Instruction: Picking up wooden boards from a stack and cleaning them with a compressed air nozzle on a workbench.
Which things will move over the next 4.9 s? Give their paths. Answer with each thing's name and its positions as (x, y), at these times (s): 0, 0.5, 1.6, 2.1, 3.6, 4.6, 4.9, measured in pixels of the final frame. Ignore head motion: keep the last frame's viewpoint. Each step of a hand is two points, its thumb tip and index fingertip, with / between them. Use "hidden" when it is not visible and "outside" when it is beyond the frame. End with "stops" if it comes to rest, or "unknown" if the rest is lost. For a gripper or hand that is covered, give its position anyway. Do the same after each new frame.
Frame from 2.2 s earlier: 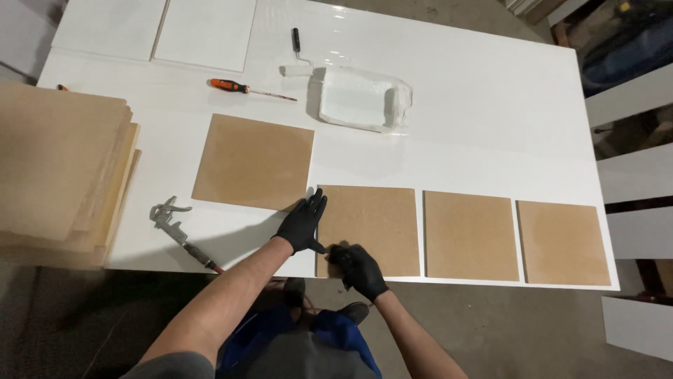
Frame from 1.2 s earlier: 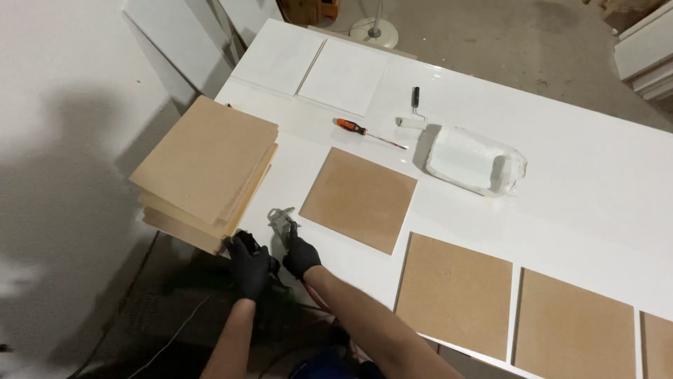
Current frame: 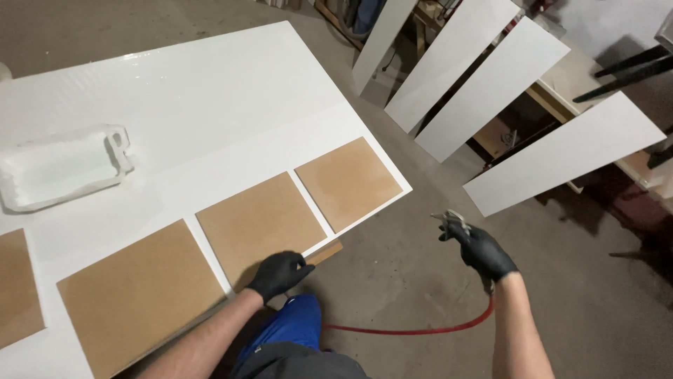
metal air blow gun with red hose: (456, 224) (378, 135) (377, 125) (381, 134) (364, 146) (360, 169) (334, 158)
left hand: (313, 264)/(303, 267) (352, 181)/(336, 157) (380, 171)/(368, 147) (383, 188)/(370, 158) (370, 189)/(353, 162) (362, 210)/(342, 189) (327, 176)/(305, 159)
right hand: (447, 225)/(443, 236) (368, 142)/(390, 155) (374, 129)/(392, 140) (377, 140)/(395, 151) (363, 151)/(375, 157) (361, 177)/(374, 183) (329, 163)/(346, 170)

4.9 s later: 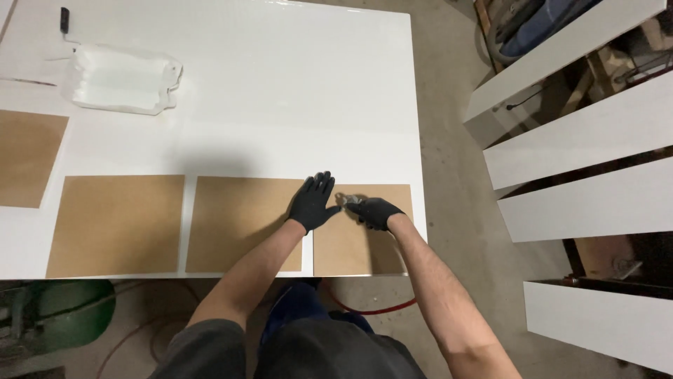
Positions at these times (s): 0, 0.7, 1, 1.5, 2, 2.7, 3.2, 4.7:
metal air blow gun with red hose: (352, 201) (367, 242) (411, 243) (437, 242) (366, 246) (307, 204) (305, 183) (283, 192)
left hand: (341, 212)/(332, 180) (341, 283)/(337, 242) (390, 262)/(389, 224) (418, 266)/(418, 228) (373, 257)/(358, 228) (301, 231)/(306, 194) (296, 217)/(301, 184) (270, 227)/(267, 187)
right hand: (346, 203)/(361, 219) (363, 244)/(378, 260) (406, 251)/(414, 265) (430, 240)/(431, 261) (357, 250)/(368, 269) (300, 202)/(308, 224) (299, 179)/(305, 205) (275, 192)/(284, 214)

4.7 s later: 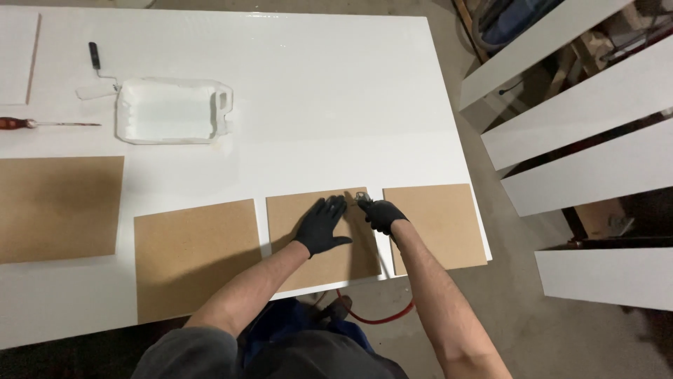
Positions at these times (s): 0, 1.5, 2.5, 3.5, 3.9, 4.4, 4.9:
metal air blow gun with red hose: (364, 201) (387, 256) (322, 199) (368, 258) (392, 277) (346, 267) (303, 213)
left hand: (349, 235)/(337, 198) (364, 297)/(367, 265) (319, 238)/(300, 205) (347, 267)/(344, 227) (352, 262)/(349, 231) (334, 314)/(329, 273) (323, 284)/(302, 248)
right hand: (357, 202)/(366, 221) (385, 261)/(393, 278) (321, 206)/(327, 217) (361, 260)/(369, 276) (387, 276)/(394, 297) (345, 273)/(353, 283) (303, 214)/(316, 226)

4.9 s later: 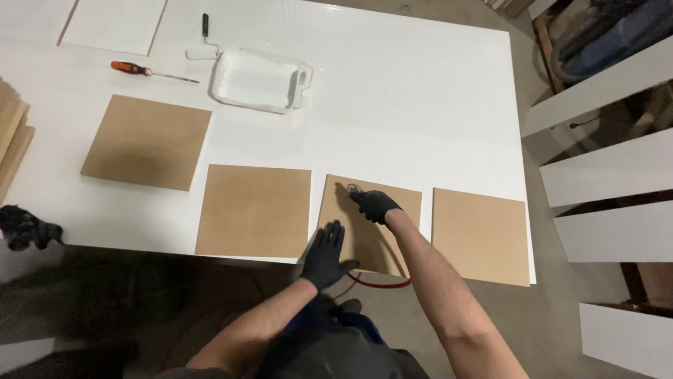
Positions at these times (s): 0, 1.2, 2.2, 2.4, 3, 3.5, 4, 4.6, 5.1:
metal air blow gun with red hose: (354, 193) (419, 269) (375, 265) (378, 253) (310, 208) (309, 173) (301, 185) (313, 240) (308, 248)
left hand: (358, 266)/(344, 229) (411, 307)/(412, 270) (355, 294)/(342, 254) (361, 256)/(348, 228) (295, 210)/(286, 179) (309, 213)/(314, 180) (298, 224)/(301, 188) (294, 270)/(302, 230) (270, 266)/(276, 224)
right hand: (354, 193)/(363, 208) (416, 271)/(422, 293) (379, 277)/(381, 277) (377, 277)/(377, 271) (309, 209)/(317, 222) (305, 181)/(306, 191) (296, 178)/(304, 199) (316, 240)/(318, 252) (313, 257)/(314, 266)

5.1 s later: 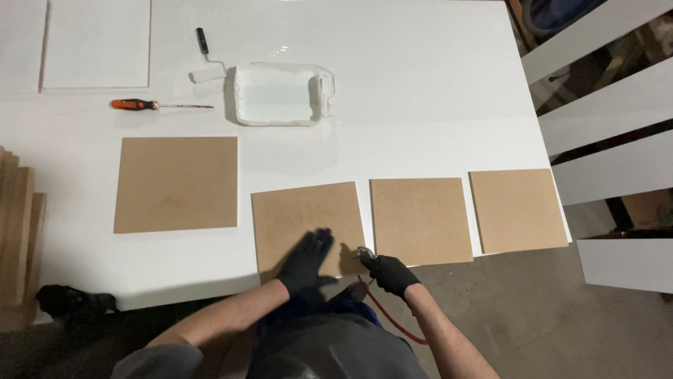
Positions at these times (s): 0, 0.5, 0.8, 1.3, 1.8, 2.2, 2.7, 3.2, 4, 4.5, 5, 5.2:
metal air blow gun with red hose: (366, 256) (357, 213) (347, 187) (308, 191) (317, 202) (350, 232) (359, 260) (319, 265) (306, 222) (321, 256) (367, 271) (389, 267)
left hand: (337, 282)/(330, 239) (342, 247)/(332, 206) (338, 229)/(323, 191) (309, 230)/(285, 195) (310, 233)/(285, 197) (341, 251)/(330, 214) (340, 283)/(325, 248) (311, 290)/(289, 253) (294, 222)/(285, 187) (306, 266)/(300, 224) (326, 307)/(317, 268) (362, 292)/(364, 254)
right hand: (374, 264)/(375, 271) (356, 216)/(360, 229) (347, 194)/(350, 202) (312, 197)/(316, 204) (314, 204)/(322, 213) (351, 234)/(353, 248) (364, 261)/(362, 271) (313, 268)/(327, 277) (307, 232)/(308, 239) (316, 255)/(319, 274) (363, 271)/(366, 291) (385, 270)/(383, 286)

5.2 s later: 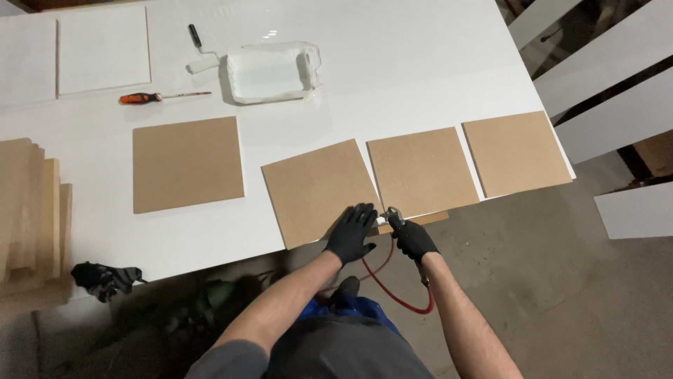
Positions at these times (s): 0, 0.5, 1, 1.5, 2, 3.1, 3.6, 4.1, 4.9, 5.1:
metal air blow gun with red hose: (394, 218) (328, 226) (258, 203) (250, 162) (257, 162) (247, 222) (250, 221) (238, 180) (227, 216) (220, 226)
square brown MDF board: (187, 164) (189, 168) (202, 206) (211, 218) stops
left hand: (373, 249)/(370, 214) (251, 188)/(239, 170) (238, 227)/(215, 204) (263, 200)/(250, 167) (267, 206)/(258, 172) (260, 252)/(257, 221) (249, 239)/(235, 210) (241, 209)/(228, 175) (238, 246)/(222, 214) (234, 262)/(220, 226)
right hand: (390, 221)/(391, 238) (327, 228)/(332, 240) (262, 202)/(262, 215) (241, 163)/(258, 183) (248, 161)/(264, 184) (248, 224)/(256, 233) (241, 221)/(258, 238) (237, 181)/(247, 190) (219, 218)/(234, 227) (221, 226)/(226, 234)

